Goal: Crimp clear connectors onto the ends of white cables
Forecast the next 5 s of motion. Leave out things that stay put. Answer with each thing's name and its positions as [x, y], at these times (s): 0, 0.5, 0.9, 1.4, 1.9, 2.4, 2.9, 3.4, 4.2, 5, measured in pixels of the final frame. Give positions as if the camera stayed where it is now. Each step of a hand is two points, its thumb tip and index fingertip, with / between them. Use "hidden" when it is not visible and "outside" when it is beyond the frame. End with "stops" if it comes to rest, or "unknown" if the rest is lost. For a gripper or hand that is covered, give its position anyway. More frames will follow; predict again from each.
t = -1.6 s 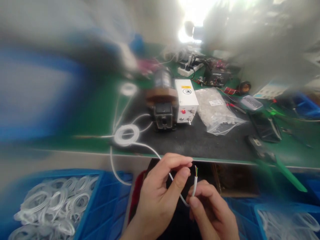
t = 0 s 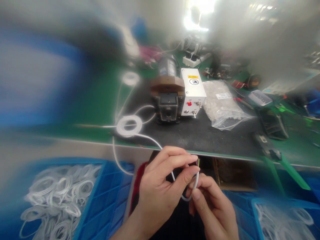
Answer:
left hand: [192, 170]/[196, 161] [186, 167]/[188, 164] [188, 168]/[194, 158] [188, 175]/[200, 171] [185, 167]/[193, 159] [185, 169]/[195, 162] [186, 168]/[193, 162] [186, 168]/[192, 162] [185, 172]/[192, 163] [185, 174]/[189, 175]

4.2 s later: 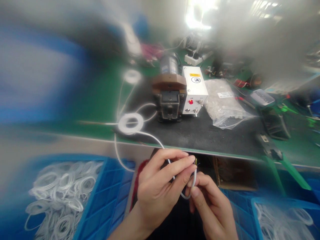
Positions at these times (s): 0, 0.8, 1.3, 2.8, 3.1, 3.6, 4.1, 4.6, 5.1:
left hand: [186, 170]/[193, 160] [186, 172]/[190, 172] [190, 172]/[193, 172] [209, 189]/[212, 176] [204, 182]/[206, 177] [205, 185]/[208, 180] [206, 188]/[207, 184] [202, 182]/[202, 181] [203, 181]/[203, 178]
right hand: [192, 191]/[187, 193] [192, 191]/[189, 190] [198, 182]/[195, 186] [208, 181]/[210, 180] [210, 182]/[209, 179] [212, 177]/[217, 183] [213, 178]/[215, 188] [210, 179]/[208, 172] [211, 183]/[213, 184]

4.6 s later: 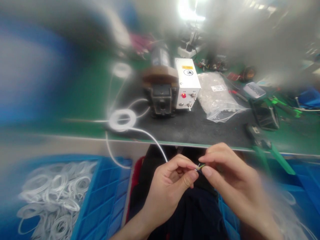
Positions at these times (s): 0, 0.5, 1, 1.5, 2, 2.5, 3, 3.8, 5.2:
left hand: [195, 174]/[196, 173] [197, 173]/[196, 170] [195, 173]/[195, 170] [194, 174]/[194, 175] [191, 172]/[194, 177] [192, 175]/[191, 179] [200, 184]/[199, 187] [193, 180]/[193, 184] [187, 182]/[189, 186]
right hand: [203, 171]/[200, 164] [204, 175]/[205, 175] [200, 171]/[201, 176] [200, 174]/[202, 180] [196, 178]/[198, 182] [201, 176]/[203, 176] [198, 175]/[200, 178] [196, 169]/[202, 174] [198, 178]/[202, 187]

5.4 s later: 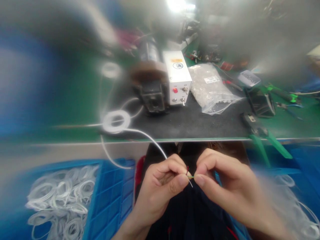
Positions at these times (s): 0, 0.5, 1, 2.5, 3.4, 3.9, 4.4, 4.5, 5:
left hand: [184, 179]/[187, 180] [186, 182]/[190, 183] [190, 180]/[192, 181] [187, 172]/[187, 175] [188, 169]/[188, 174] [190, 171]/[190, 176] [192, 171]/[190, 175] [191, 168]/[190, 174] [176, 152]/[189, 166]
right hand: [196, 176]/[200, 184] [197, 177]/[202, 185] [195, 171]/[201, 178] [195, 172]/[197, 178] [193, 169]/[194, 172] [195, 170]/[197, 175] [193, 170]/[196, 172] [194, 167]/[196, 172] [190, 162]/[193, 165]

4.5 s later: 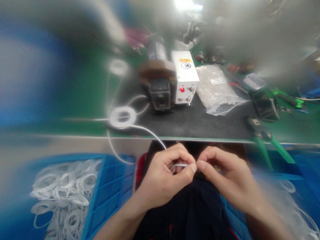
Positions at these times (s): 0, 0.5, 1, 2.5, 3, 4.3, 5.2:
coiled white cable: [122, 117] [124, 117] [124, 117] [124, 117] [124, 117] [125, 117] [132, 117]
left hand: [195, 166]/[194, 171] [181, 150]/[192, 164] [191, 159]/[190, 165] [188, 163]/[188, 168] [191, 164]/[192, 168] [196, 162]/[195, 165] [208, 159]/[205, 164]
right hand: [198, 165]/[200, 170] [194, 160]/[196, 163] [191, 162]/[195, 163] [195, 161]/[197, 165] [200, 162]/[202, 168] [201, 160]/[203, 166] [212, 161]/[212, 163]

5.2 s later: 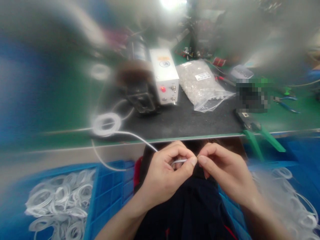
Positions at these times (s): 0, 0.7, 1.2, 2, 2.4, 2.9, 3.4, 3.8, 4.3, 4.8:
coiled white cable: [107, 125] [113, 123] [121, 122] [132, 121] [127, 121] [127, 121] [126, 121] [127, 120] [129, 120] [131, 120]
green-handled crimping tool: [254, 129] [254, 129] [254, 129] [248, 143] [241, 145] [241, 143] [238, 144] [239, 144] [243, 145] [243, 147]
left hand: [194, 159]/[193, 165] [204, 157]/[202, 162] [213, 144]/[210, 149] [228, 142]/[226, 146] [229, 143]/[226, 148] [229, 144]/[227, 149] [227, 144]/[226, 148] [228, 145]/[226, 150] stops
right hand: [198, 161]/[199, 163] [207, 159]/[209, 164] [243, 146]/[267, 132] [231, 172]/[223, 152] [225, 171]/[222, 165] [224, 167]/[222, 165] [224, 167]/[223, 165] [225, 168]/[224, 166] [228, 170]/[227, 167] [228, 172]/[226, 169]

